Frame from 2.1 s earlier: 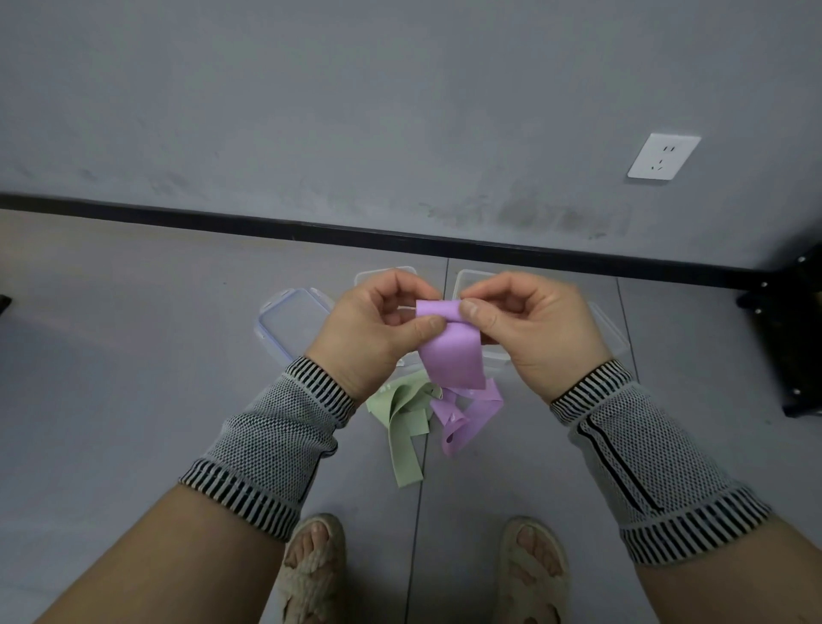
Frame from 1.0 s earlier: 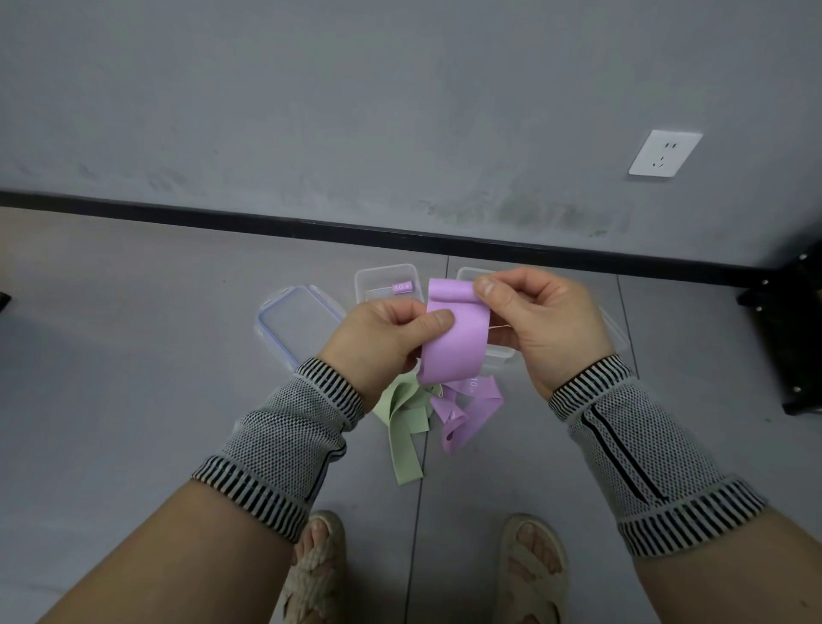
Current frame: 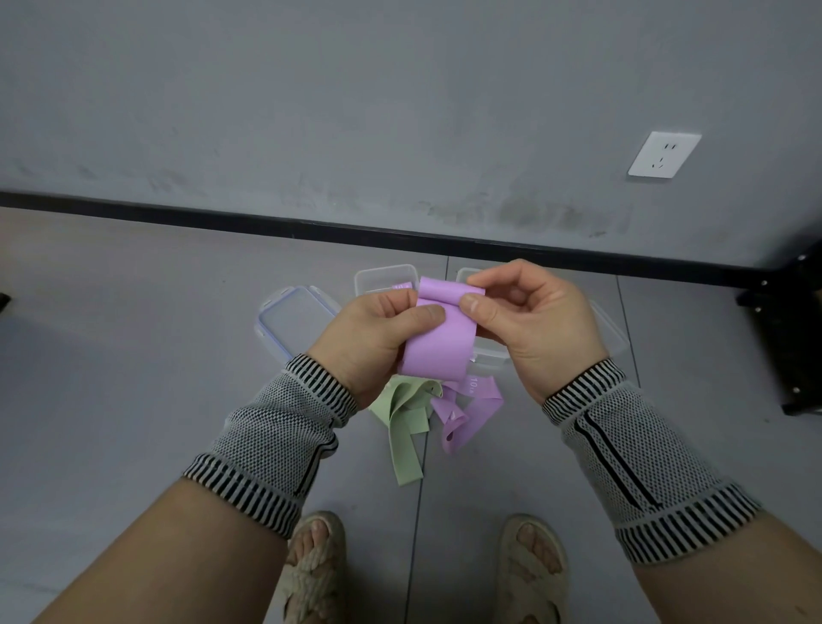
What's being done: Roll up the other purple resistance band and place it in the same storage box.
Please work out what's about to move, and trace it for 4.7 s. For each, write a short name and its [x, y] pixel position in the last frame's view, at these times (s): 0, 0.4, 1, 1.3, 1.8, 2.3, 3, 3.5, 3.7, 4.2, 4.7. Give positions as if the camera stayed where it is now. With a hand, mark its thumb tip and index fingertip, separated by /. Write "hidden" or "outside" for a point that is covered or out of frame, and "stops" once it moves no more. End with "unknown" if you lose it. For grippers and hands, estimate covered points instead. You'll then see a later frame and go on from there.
purple resistance band: [443, 325] [443, 323] [413, 365] [420, 358] [431, 312] [435, 306] [441, 309] [447, 300] [446, 302] [447, 307] [452, 314]
left hand: [441, 312]/[457, 309] [438, 309]/[450, 305] [434, 357]/[436, 360] [443, 367]/[437, 356] [417, 301]/[412, 283] [457, 304]/[417, 273] [453, 310]/[433, 259] [458, 308]/[435, 263] [454, 309]/[441, 274] [447, 310]/[436, 274] [454, 321]/[444, 269]
right hand: [460, 302]/[468, 287] [455, 309]/[462, 287] [433, 392]/[407, 302] [433, 385]/[422, 322] [447, 345]/[450, 280] [447, 340]/[442, 276] [438, 345]/[446, 274] [442, 331]/[454, 260] [441, 331]/[452, 265] [439, 335]/[443, 260] [433, 345]/[443, 277]

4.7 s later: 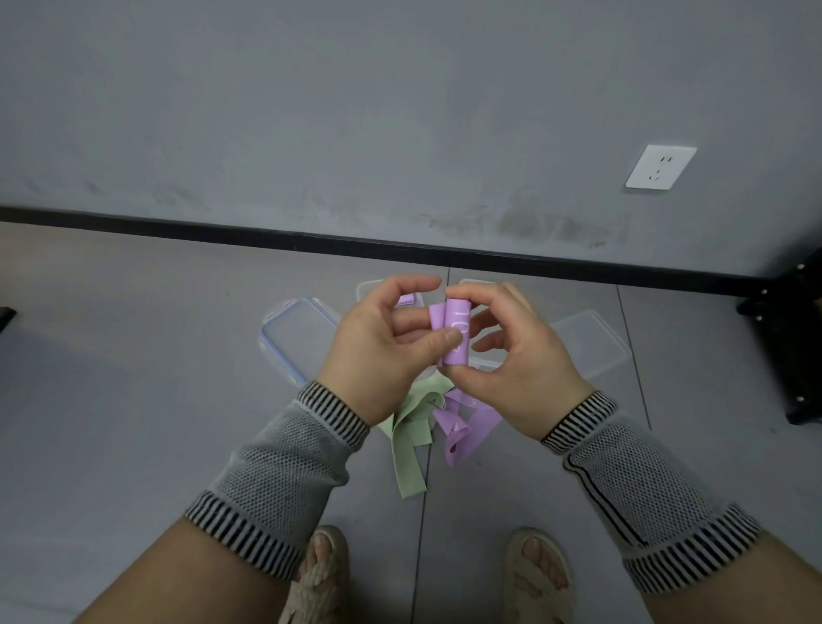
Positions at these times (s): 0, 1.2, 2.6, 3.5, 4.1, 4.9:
purple resistance band: [455, 329] [457, 335] [424, 325] [409, 301] stops
left hand: [457, 336]/[446, 285] [459, 331]/[455, 325] [408, 324]/[407, 325] [400, 302]/[399, 302] stops
right hand: [436, 359]/[446, 293] [445, 359]/[441, 303] [435, 321]/[438, 313] [416, 298]/[416, 293] [422, 291]/[421, 285] [415, 302]/[416, 291]

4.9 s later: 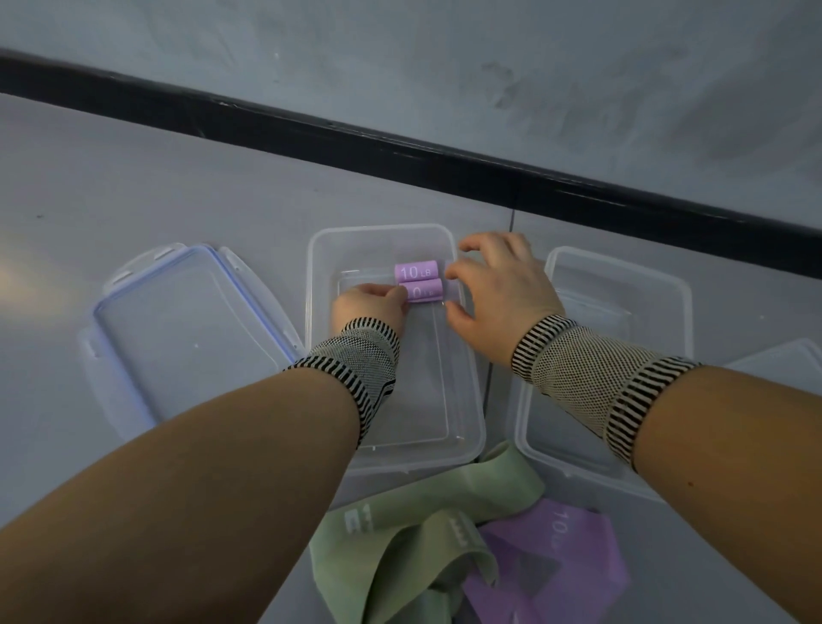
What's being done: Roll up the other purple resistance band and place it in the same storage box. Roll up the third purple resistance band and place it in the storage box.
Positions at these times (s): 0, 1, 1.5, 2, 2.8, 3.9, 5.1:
purple resistance band: [424, 291] [413, 290] [413, 291] [416, 288] [421, 289] [421, 288] [434, 326]
left hand: [407, 291]/[404, 293] [401, 285]/[401, 289] [389, 289]/[400, 276] [417, 331]/[406, 275] [422, 304]/[406, 278] [419, 298]/[403, 266] outside/[440, 540]
right hand: [445, 294]/[448, 263] [413, 341]/[419, 285] [421, 325]/[415, 280] [396, 340]/[420, 256] [400, 351]/[461, 253] [400, 354]/[462, 256] outside/[523, 521]

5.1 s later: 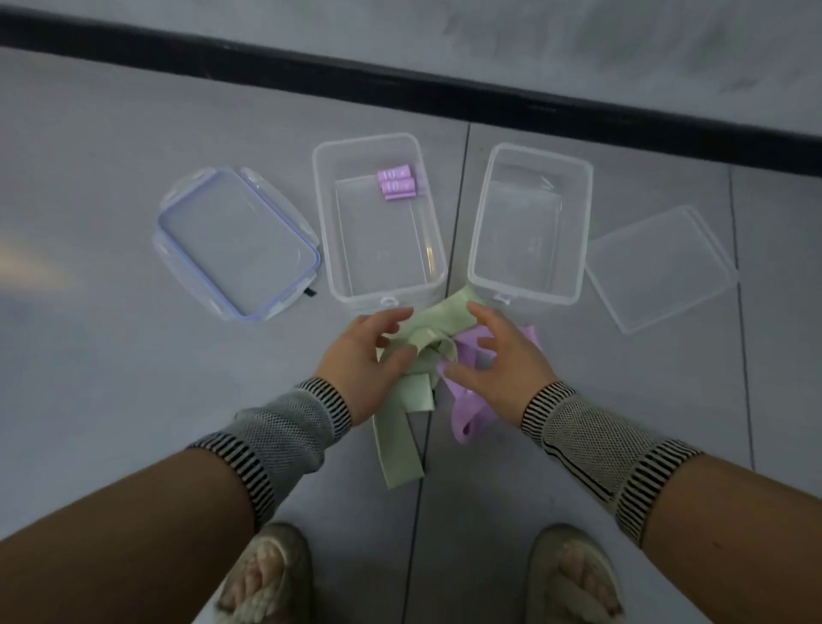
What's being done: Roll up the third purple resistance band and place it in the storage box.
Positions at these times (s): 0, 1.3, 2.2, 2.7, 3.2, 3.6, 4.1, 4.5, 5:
purple resistance band: [478, 382] [516, 336] hidden hidden [607, 487] [677, 506] outside hidden [517, 411]
left hand: [414, 346]/[415, 309] [460, 331]/[469, 306] unknown
right hand: [441, 364]/[465, 303] [527, 306]/[517, 323] unknown

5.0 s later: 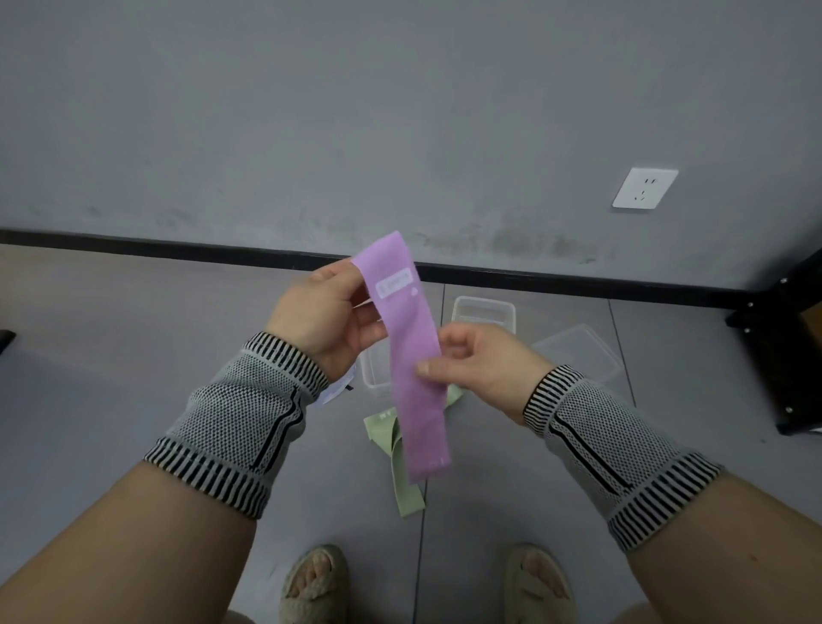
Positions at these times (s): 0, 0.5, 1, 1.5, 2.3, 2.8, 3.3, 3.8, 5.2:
purple resistance band: [414, 354] [436, 362] [454, 346] [416, 373] [410, 386] [428, 357] [419, 394] [459, 352] [433, 373]
left hand: [385, 264]/[399, 265] [359, 306]/[379, 316] [441, 347]/[451, 354] [391, 290]/[405, 298] [429, 311]/[437, 311] [428, 308]/[439, 333] [437, 324]/[448, 339] [443, 307]/[445, 301] [430, 293]/[434, 302]
right hand: [411, 370]/[415, 356] [448, 314]/[440, 313] [481, 292]/[474, 287] [423, 376]/[423, 386] [449, 295]/[446, 306] [450, 302]/[459, 312] [426, 326]/[428, 314] [452, 307]/[453, 305] [447, 301]/[444, 294]

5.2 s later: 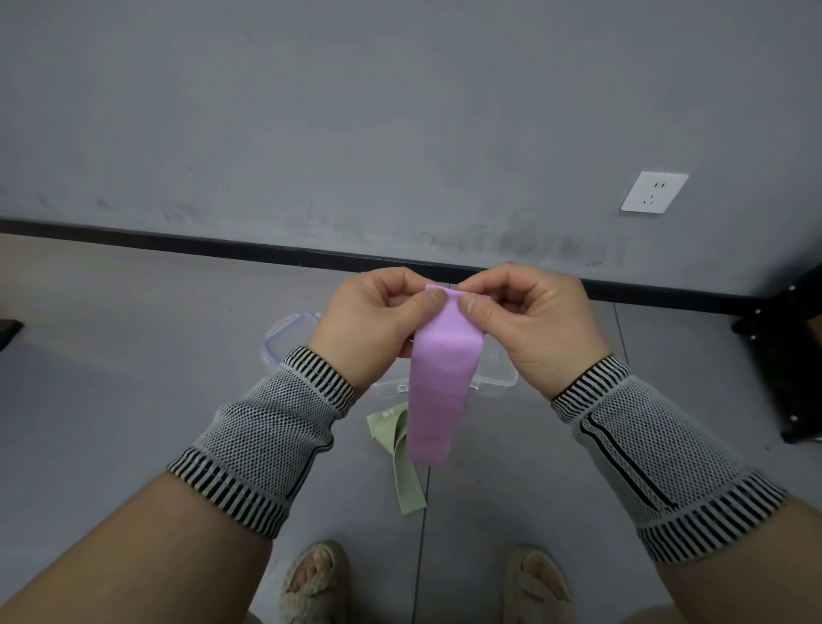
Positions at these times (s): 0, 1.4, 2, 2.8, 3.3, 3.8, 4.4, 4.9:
purple resistance band: [442, 373] [440, 365] [446, 357] [443, 358] [443, 382] [450, 358] [449, 368] [432, 366]
left hand: [441, 293]/[445, 302] [437, 301]/[447, 302] [442, 305]/[450, 305] [440, 311]/[445, 304] [441, 311]/[443, 304] [437, 305]/[437, 303] [452, 313]/[452, 303] [441, 307]/[440, 313]
right hand: [457, 301]/[456, 294] [461, 301]/[465, 292] [458, 303]/[459, 298] [457, 312]/[458, 307] [455, 316]/[458, 304] [458, 309]/[462, 300] [467, 303]/[463, 312] [462, 307]/[464, 304]

